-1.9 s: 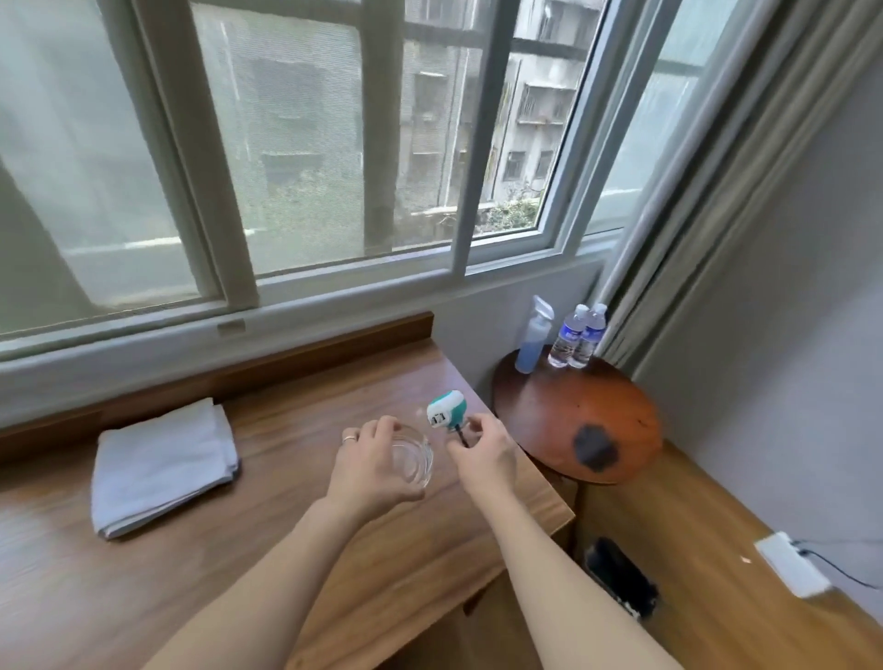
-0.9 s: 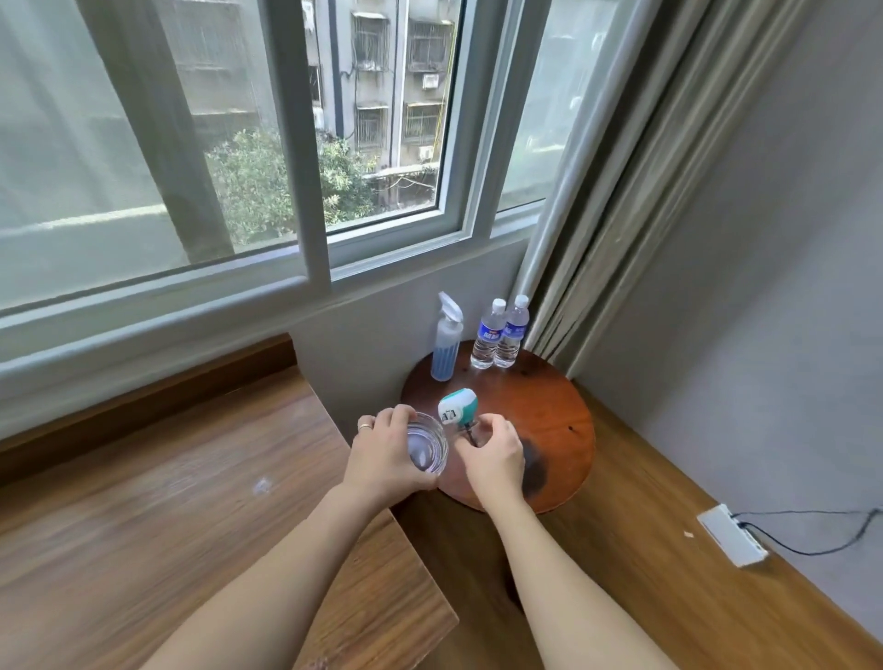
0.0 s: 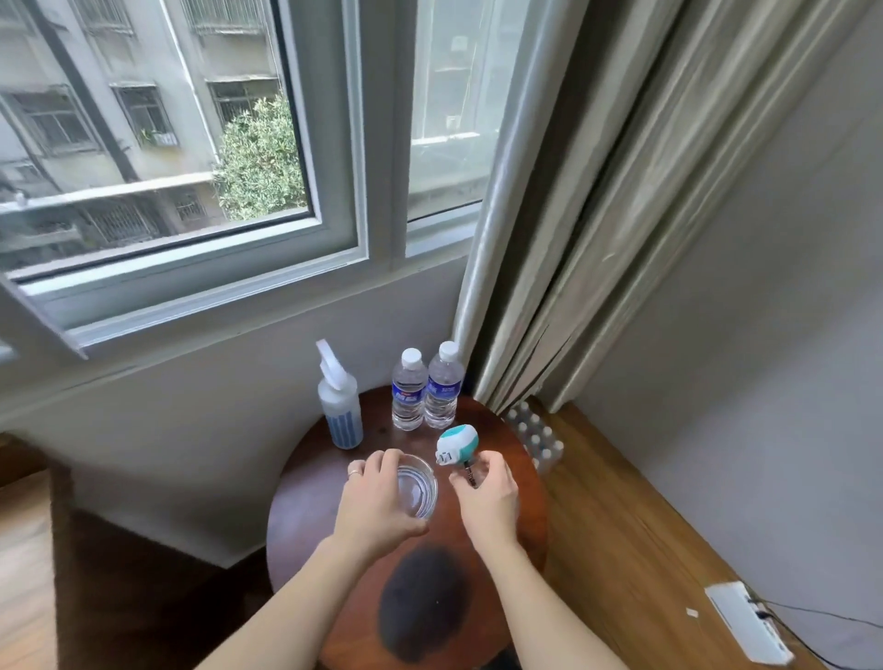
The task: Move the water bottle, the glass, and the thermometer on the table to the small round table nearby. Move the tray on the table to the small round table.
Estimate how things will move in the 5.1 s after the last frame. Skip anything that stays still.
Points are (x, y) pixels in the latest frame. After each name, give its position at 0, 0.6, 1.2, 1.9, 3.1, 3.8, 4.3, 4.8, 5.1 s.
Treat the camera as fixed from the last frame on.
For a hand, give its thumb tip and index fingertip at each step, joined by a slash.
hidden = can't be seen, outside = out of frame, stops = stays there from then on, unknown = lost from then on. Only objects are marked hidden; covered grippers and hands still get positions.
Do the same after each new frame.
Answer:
clear round glass dish: (414, 488) (440, 456) (442, 457) (440, 451) (428, 459) stops
white and teal plug-in device (thermometer): (457, 446) (482, 415) (474, 415) (478, 410) (468, 421) stops
left hand: (426, 523)/(402, 463) (462, 475)/(431, 440) (464, 474)/(433, 447) (455, 468)/(424, 425) outside outside unknown
right hand: (452, 474)/(474, 459) (474, 434)/(493, 421) (470, 435)/(482, 423) (483, 437)/(495, 408) outside outside unknown

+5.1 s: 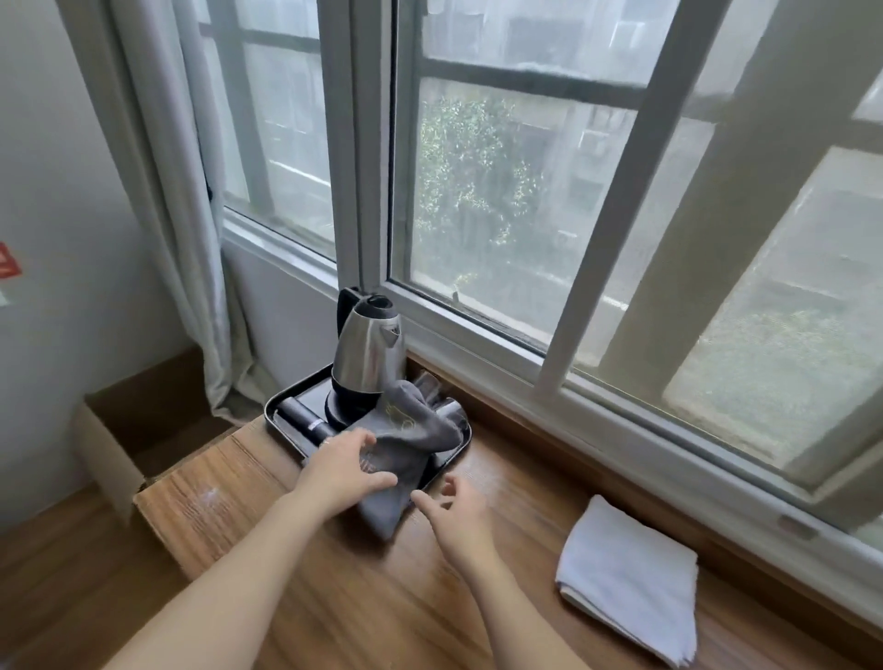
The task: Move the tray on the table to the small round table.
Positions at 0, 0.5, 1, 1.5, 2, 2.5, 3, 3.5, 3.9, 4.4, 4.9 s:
black tray with kettle, glasses and hair dryer bag: (367, 424) (367, 424) (355, 428) (363, 434) (356, 435) (376, 448) (466, 551) outside outside outside hidden
left hand: (396, 476)/(376, 441) (380, 432)/(366, 399) (323, 402)/(304, 365) (339, 405)/(329, 363) (335, 400)/(329, 368) (359, 418)/(358, 376) (456, 511)/(454, 443) outside/(640, 593) outside outside unknown
right hand: (411, 494)/(438, 479) (393, 443)/(418, 452) (378, 428)/(432, 456) (383, 418)/(432, 462) (392, 429)/(440, 467) (410, 440)/(464, 491) (527, 570)/(582, 635) outside outside unknown

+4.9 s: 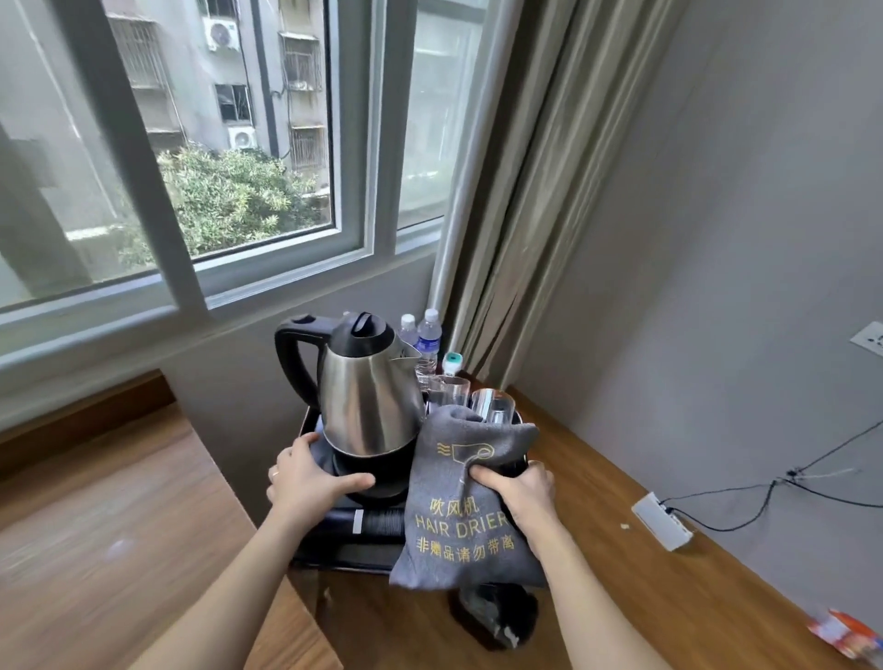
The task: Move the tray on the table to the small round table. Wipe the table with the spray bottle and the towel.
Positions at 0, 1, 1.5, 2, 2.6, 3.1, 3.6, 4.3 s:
black tray with kettle, glasses and hair dryer bag: (407, 495) (417, 495) (412, 486) (411, 490) (347, 406) stops
left hand: (374, 479)/(315, 436) (402, 477)/(351, 457) (398, 463)/(349, 453) (396, 480)/(347, 454) (387, 436)/(338, 405) (370, 425)/(338, 396) (260, 468)/(209, 447) outside
right hand: (464, 463)/(506, 467) (465, 456)/(487, 461) (456, 444)/(481, 447) (449, 454)/(479, 449) (444, 425)/(476, 406) (395, 421)/(415, 394) (273, 455)/(281, 420) outside

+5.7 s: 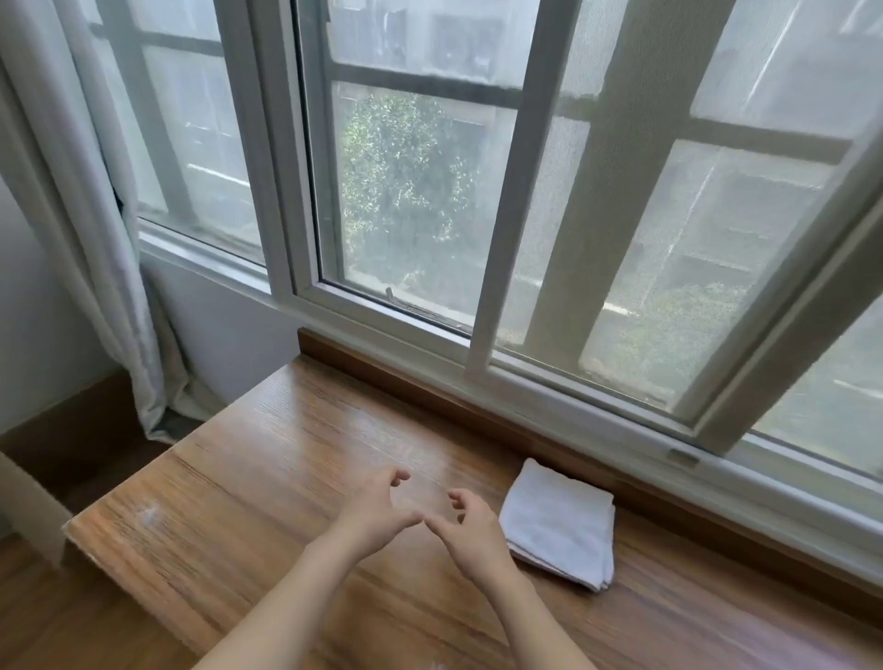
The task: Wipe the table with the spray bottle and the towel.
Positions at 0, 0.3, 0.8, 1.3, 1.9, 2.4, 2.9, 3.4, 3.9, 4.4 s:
folded white towel: (559, 522) (559, 522) (559, 519) (549, 527) (494, 490) (489, 491) stops
left hand: (423, 511)/(408, 472) (428, 487)/(423, 451) (482, 490)/(473, 459) (538, 497)/(539, 461) (479, 463)/(494, 432) (479, 480)/(480, 440) (603, 545)/(616, 516) outside outside outside
right hand: (425, 510)/(450, 483) (433, 496)/(459, 479) (506, 487)/(540, 477) (556, 500)/(591, 494) (501, 477)/(534, 460) (490, 477)/(528, 463) (605, 553)/(641, 553) outside outside outside

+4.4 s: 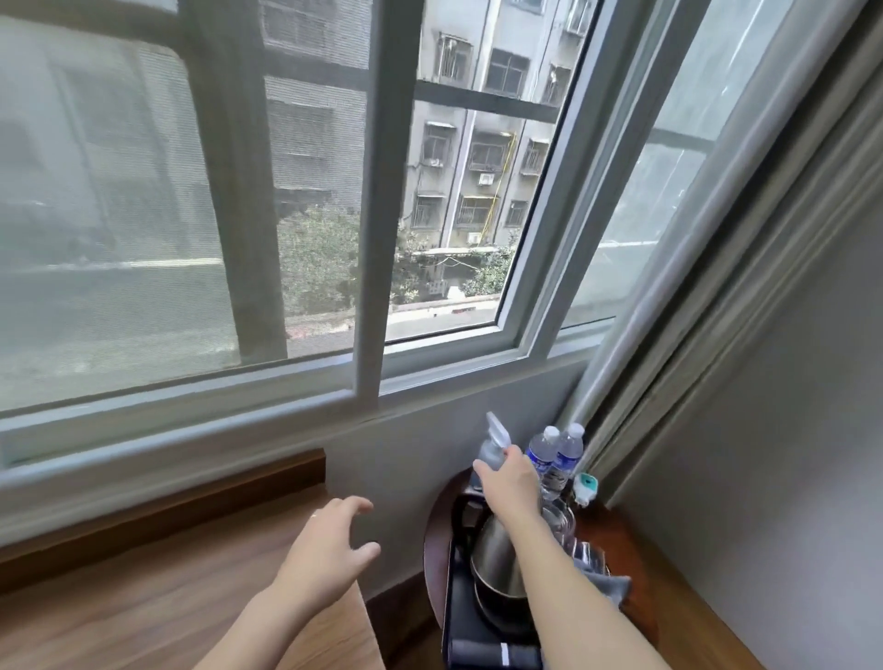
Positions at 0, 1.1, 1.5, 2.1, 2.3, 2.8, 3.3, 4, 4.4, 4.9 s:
white and blue spray bottle: (491, 449) (487, 438) (432, 428) (101, 594) outside outside outside outside hidden hidden
left hand: (377, 541)/(373, 503) (411, 496)/(401, 465) (444, 466)/(401, 406) (127, 631)/(112, 549) outside outside outside unknown
right hand: (476, 463)/(500, 457) (495, 410)/(500, 419) (438, 371)/(446, 388) outside/(24, 524) outside outside outside unknown

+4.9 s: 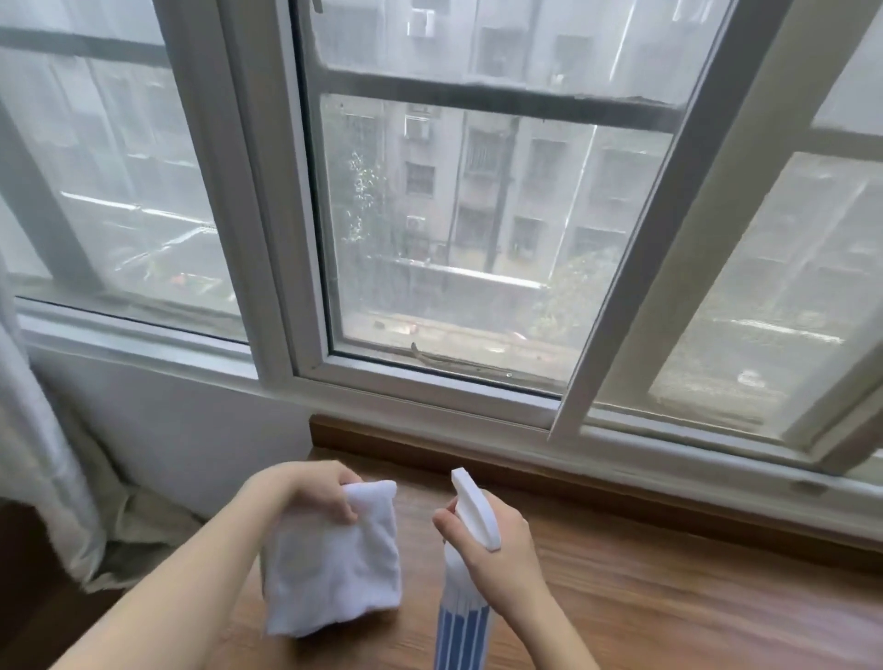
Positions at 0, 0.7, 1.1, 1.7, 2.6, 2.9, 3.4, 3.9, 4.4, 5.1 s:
folded white towel: (333, 557) (335, 538) (334, 539) (329, 550) (312, 561) (311, 564) (296, 580) (289, 588) stops
white and blue spray bottle: (465, 577) (428, 549) (417, 539) (422, 538) (424, 542) (425, 544) (429, 583) (420, 588) (408, 571) (409, 571)
left hand: (353, 521)/(360, 512) (357, 502)/(333, 463) (355, 498)/(324, 482) (359, 507)/(323, 499) (385, 569)/(352, 538) (382, 569)/(348, 533) (367, 552)/(333, 529) (355, 565)/(316, 550) (352, 557)/(325, 530) (356, 556)/(325, 530)
right hand: (434, 515)/(451, 530) (407, 489)/(421, 503) (393, 486)/(410, 499) (403, 483)/(416, 497) (402, 482)/(421, 501) (404, 486)/(421, 502) (394, 523)/(421, 547) (373, 540)/(412, 553) (364, 514)/(396, 530) (371, 514)/(405, 529)

